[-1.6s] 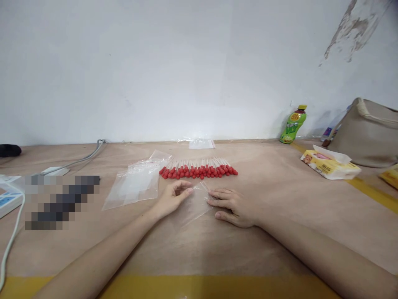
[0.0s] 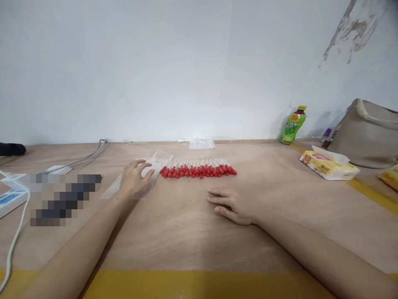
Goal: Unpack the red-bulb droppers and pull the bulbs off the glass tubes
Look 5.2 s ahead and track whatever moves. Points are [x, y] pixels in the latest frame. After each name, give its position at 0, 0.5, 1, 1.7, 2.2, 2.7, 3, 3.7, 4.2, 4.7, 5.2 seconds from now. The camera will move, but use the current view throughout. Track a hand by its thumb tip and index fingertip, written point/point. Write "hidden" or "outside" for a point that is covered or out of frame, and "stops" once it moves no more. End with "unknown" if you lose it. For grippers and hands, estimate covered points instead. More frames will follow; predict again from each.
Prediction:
red dropper bulb: hidden hidden [164, 165] [201, 187] [201, 190] hidden hidden hidden hidden hidden [201, 195]
clear glass tube: hidden hidden [169, 160] [211, 189] [207, 190] [206, 191] [207, 192] stops
left hand: [152, 169]/[150, 165] [163, 168]/[160, 168] [166, 164]/[160, 171] [201, 190]/[199, 191] [204, 195]/[208, 187] [205, 194]/[208, 188] [204, 195]/[207, 192] [203, 196]/[205, 193] [205, 196]/[208, 193] [203, 197]/[205, 198] [203, 198]/[206, 192]
right hand: [217, 211]/[208, 200] [216, 211]/[208, 200] [217, 211]/[208, 200] [213, 194]/[210, 187] [210, 194]/[205, 189] [210, 194]/[203, 187] [212, 194]/[205, 192] [211, 196]/[206, 193] [209, 196]/[205, 194] [210, 200]/[207, 198] [212, 199]/[207, 192]

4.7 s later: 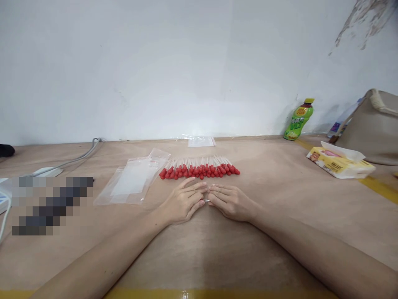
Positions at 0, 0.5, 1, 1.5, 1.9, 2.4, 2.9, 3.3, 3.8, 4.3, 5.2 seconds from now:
red dropper bulb: hidden [201, 198] [200, 201] [175, 192] [158, 187] [164, 186] stops
red dropper bulb: hidden hidden hidden hidden [162, 173] [162, 173] [165, 172] [167, 164] [202, 194] stops
clear glass tube: [207, 201] [207, 198] [207, 200] [213, 184] [211, 186] [207, 189] stops
clear glass tube: hidden hidden hidden hidden hidden hidden [170, 163] [174, 153] [217, 195] [209, 197] [209, 196]
left hand: [204, 201]/[206, 201] [203, 202]/[206, 194] [198, 199]/[201, 197] [178, 186]/[183, 181] [163, 185]/[164, 186] [169, 187]/[169, 182] [167, 170]/[163, 170] [167, 165]/[164, 167] [199, 196]/[198, 193] [208, 203]/[208, 191] [205, 198]/[208, 194]
right hand: [211, 204]/[208, 201] [214, 202]/[208, 195] [220, 201]/[211, 197] [220, 188]/[214, 184] [214, 188]/[211, 190] [203, 203]/[206, 194] [216, 188]/[212, 188] [222, 186]/[216, 181] [218, 199]/[211, 183] [216, 199]/[207, 192] [216, 198]/[207, 193]

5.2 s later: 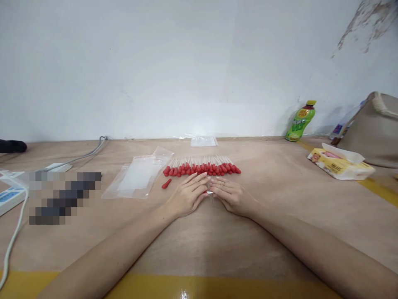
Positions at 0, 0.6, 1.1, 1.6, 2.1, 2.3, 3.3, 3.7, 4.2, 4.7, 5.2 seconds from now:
red dropper bulb: [205, 193] [206, 195] [204, 196] hidden hidden hidden hidden [161, 181] stops
red dropper bulb: [166, 170] [166, 170] [166, 170] [166, 170] [166, 170] [166, 171] [168, 163] [204, 192] [204, 192] [206, 193] [205, 196]
clear glass tube: [210, 193] [210, 195] [210, 196] [215, 182] [211, 185] stops
clear glass tube: hidden hidden hidden hidden hidden [171, 161] [174, 153] [216, 189] [210, 192] [209, 193] [209, 197]
left hand: [207, 195]/[210, 191] [209, 196]/[205, 195] [205, 197]/[201, 199] [166, 174]/[166, 182] [170, 177]/[167, 180] [171, 176]/[167, 181] [167, 168]/[166, 167] [197, 194]/[199, 190] [207, 197]/[210, 186] [207, 196]/[209, 192] [206, 198]/[208, 196]
right hand: [218, 195]/[209, 190] [214, 197]/[208, 192] [219, 199]/[212, 194] [223, 186]/[217, 179] [212, 192]/[211, 188] [208, 197]/[210, 189] [213, 190]/[213, 180] [218, 191]/[213, 180] [214, 194]/[210, 191] [212, 196]/[207, 192] [214, 198]/[210, 196]

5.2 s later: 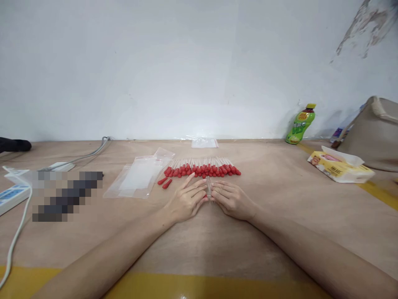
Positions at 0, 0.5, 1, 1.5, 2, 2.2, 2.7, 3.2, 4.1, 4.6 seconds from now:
red dropper bulb: [205, 197] [203, 200] hidden hidden hidden hidden [164, 183] stops
red dropper bulb: [167, 171] [167, 171] [167, 171] [167, 171] [169, 169] [168, 167] [202, 190] [201, 193] [202, 196] [203, 198]
clear glass tube: [209, 198] [209, 199] [218, 184] [213, 187] stops
clear glass tube: hidden hidden hidden hidden [173, 162] [173, 159] [213, 187] [211, 193] [210, 196] [209, 198]
left hand: [206, 199]/[208, 197] [205, 200]/[206, 200] [179, 180]/[180, 179] [168, 175]/[165, 174] [171, 170]/[166, 172] [167, 168]/[164, 170] [197, 192]/[197, 190] [207, 200]/[208, 185] [207, 199]/[210, 198] [205, 201]/[207, 199]
right hand: [214, 198]/[209, 197] [215, 201]/[211, 199] [225, 187]/[222, 185] [223, 188]/[220, 188] [211, 194]/[214, 188] [210, 196]/[213, 187] [216, 195]/[214, 180] [216, 194]/[214, 194] [216, 198]/[210, 196] [219, 200]/[210, 198]

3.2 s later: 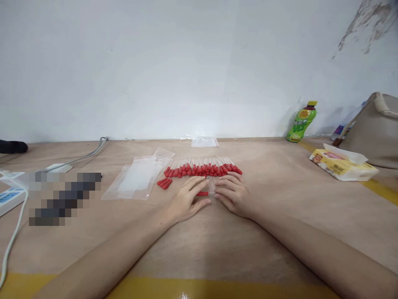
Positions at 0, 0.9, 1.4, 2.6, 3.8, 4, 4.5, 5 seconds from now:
red dropper bulb: [203, 194] [203, 196] [204, 198] [170, 183] stops
red dropper bulb: [167, 171] [167, 171] [167, 171] [167, 171] [197, 180] [206, 191] [208, 186] [207, 187]
clear glass tube: hidden hidden hidden hidden [212, 173] [216, 190] [219, 187] [218, 187]
left hand: [208, 201]/[209, 185] [208, 200]/[211, 198] [206, 201]/[208, 200] [167, 175]/[160, 181] [190, 182]/[189, 182] [200, 191]/[199, 190] [179, 183]/[177, 185] [188, 184]/[190, 178]
right hand: [217, 195]/[215, 194] [217, 198]/[211, 196] [220, 200]/[212, 198] [226, 187]/[222, 187] [221, 187]/[223, 168] [219, 190]/[217, 186] [222, 186]/[220, 188] [222, 187]/[220, 188]

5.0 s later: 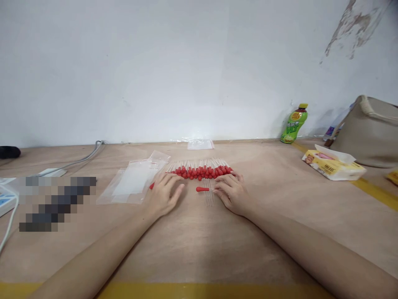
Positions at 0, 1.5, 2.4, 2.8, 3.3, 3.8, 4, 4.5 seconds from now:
red dropper bulb: [202, 189] [202, 199] hidden hidden hidden hidden hidden hidden
red dropper bulb: hidden [164, 176] [164, 176] [164, 176] [163, 176] [161, 165] [172, 173] [199, 194]
clear glass tube: [213, 189] [209, 199] [217, 183] [215, 188] [215, 190] [215, 191] [215, 192] hidden
clear glass tube: hidden hidden hidden hidden [169, 167] [166, 155] [183, 165] [211, 192]
left hand: [184, 187]/[185, 181] [203, 201]/[205, 202] [157, 175]/[155, 173] [162, 178]/[156, 176] [167, 173]/[161, 178] [162, 164]/[158, 168] [176, 171]/[174, 173] [197, 196]/[194, 193]
right hand: [216, 190]/[215, 190] [215, 201]/[209, 200] [225, 186]/[219, 183] [223, 188]/[219, 189] [213, 194]/[215, 191] [213, 192]/[215, 181] [220, 183]/[220, 178] [215, 194]/[213, 190]

